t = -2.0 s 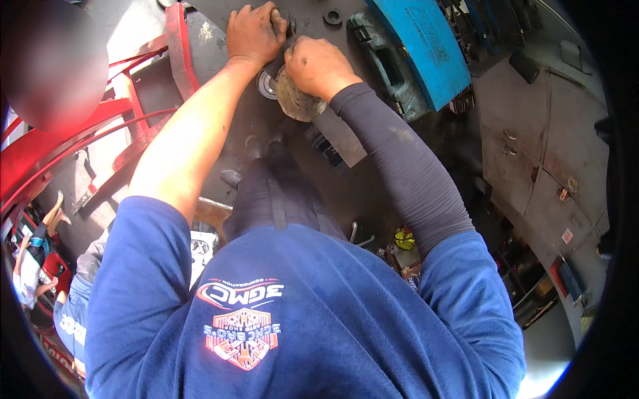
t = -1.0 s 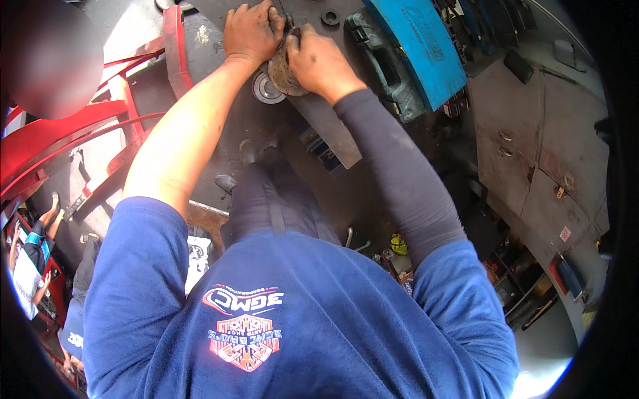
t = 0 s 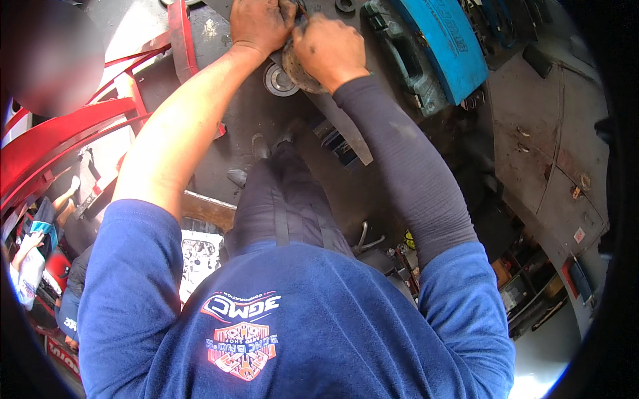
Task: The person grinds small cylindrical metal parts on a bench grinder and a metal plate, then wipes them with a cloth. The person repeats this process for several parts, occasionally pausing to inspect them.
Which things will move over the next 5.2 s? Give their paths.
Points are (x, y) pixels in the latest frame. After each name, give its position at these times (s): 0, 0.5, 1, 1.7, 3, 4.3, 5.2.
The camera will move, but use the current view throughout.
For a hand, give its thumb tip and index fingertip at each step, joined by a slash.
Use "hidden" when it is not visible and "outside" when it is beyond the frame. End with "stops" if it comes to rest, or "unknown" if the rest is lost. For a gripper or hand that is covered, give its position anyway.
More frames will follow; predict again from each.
thin blade with orange handle: (305, 14) hidden hidden hidden (306, 42) outside (299, 5)
dirty cloth rag: (299, 71) (294, 81) (295, 88) (299, 75) (304, 89) (295, 57) (300, 60)
black cylindrical bushing: (298, 10) (287, 5) (289, 8) (292, 8) (296, 10) (287, 3) outside
right hand: (296, 27)/(314, 30) (296, 44)/(310, 45) (293, 47)/(311, 47) (292, 36)/(308, 37) (297, 42)/(312, 46) (295, 13)/(311, 15) (305, 22)/(317, 18)

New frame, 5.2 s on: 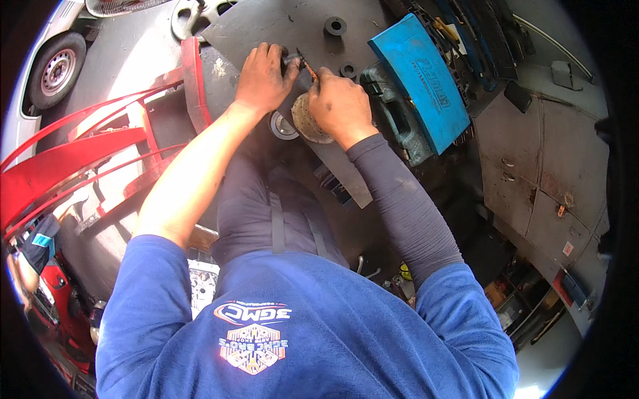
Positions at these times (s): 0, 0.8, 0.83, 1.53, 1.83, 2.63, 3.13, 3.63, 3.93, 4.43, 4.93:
thin blade with orange handle: (310, 70) (345, 103) (347, 107) (351, 133) (299, 75) outside outside hidden hidden hidden hidden
dirty cloth rag: (310, 121) (342, 220) (342, 224) (343, 239) (332, 131) (352, 118) (364, 109) stops
left hand: (295, 64)/(282, 54) (347, 100)/(353, 92) (347, 106)/(354, 95) (352, 136)/(354, 120) (283, 37)/(300, 40) outside unknown
right hand: (315, 87)/(324, 82) (367, 130)/(347, 145) (366, 135)/(347, 153) (377, 170)/(355, 183) (363, 107)/(361, 102) outside outside outside outside outside outside

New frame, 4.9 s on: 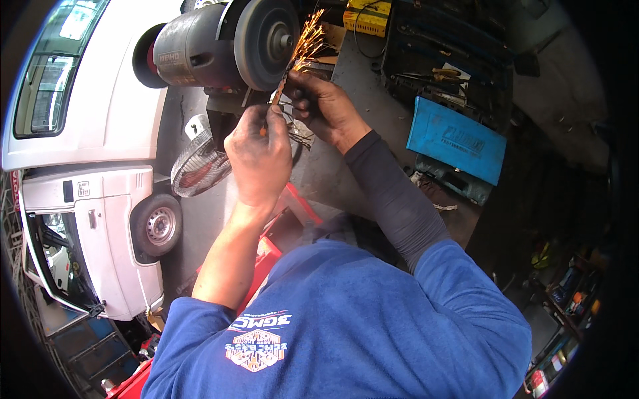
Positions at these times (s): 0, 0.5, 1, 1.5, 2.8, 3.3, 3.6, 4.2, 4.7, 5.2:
thin blade with orange handle: (281, 88) (285, 84) (282, 86) (267, 119) (314, 145) (299, 134) (296, 128) (292, 123) (283, 126) (277, 127)
left hand: (275, 109)/(277, 114) (278, 102)/(279, 105) (277, 103)/(275, 102) (260, 142)/(263, 145) (284, 171)/(280, 200) (287, 161)/(293, 174) (281, 155)/(292, 172) (289, 154)/(286, 148) (283, 157)/(282, 152) (280, 163)/(275, 168)
right hand: (295, 74)/(290, 81) (301, 72)/(298, 77) (292, 81)/(290, 85) (277, 115)/(280, 119) (321, 137)/(315, 136) (309, 121)/(308, 122) (317, 105)/(316, 101) (303, 93)/(306, 86) (292, 118)/(291, 91) (291, 121)/(289, 100)

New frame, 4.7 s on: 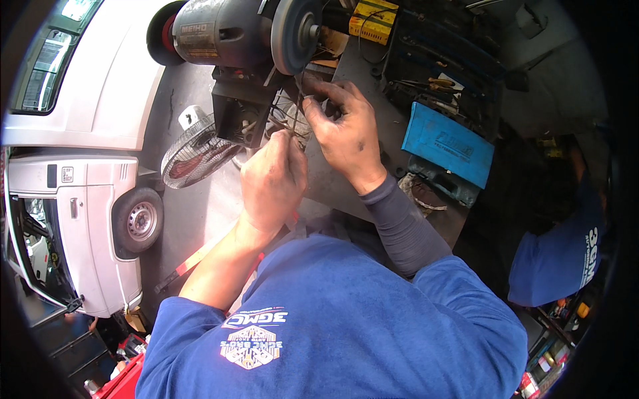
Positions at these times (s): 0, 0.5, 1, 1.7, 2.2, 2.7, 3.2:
thin blade with orange handle: (298, 112) (291, 112) (292, 96) (302, 78) (323, 148) (384, 179) (382, 183)
left hand: (293, 143)/(293, 137) (290, 148)/(286, 152) (290, 118)/(285, 121) (294, 100)/(292, 98) (314, 174)/(312, 159) (368, 184)/(357, 172) (372, 188)/(362, 177)
right hand: (308, 104)/(308, 80) (306, 108)/(305, 88) (317, 88)/(313, 67) (321, 79)/(320, 53) (319, 160)/(313, 158) (393, 190)/(393, 186) (388, 192)/(392, 190)

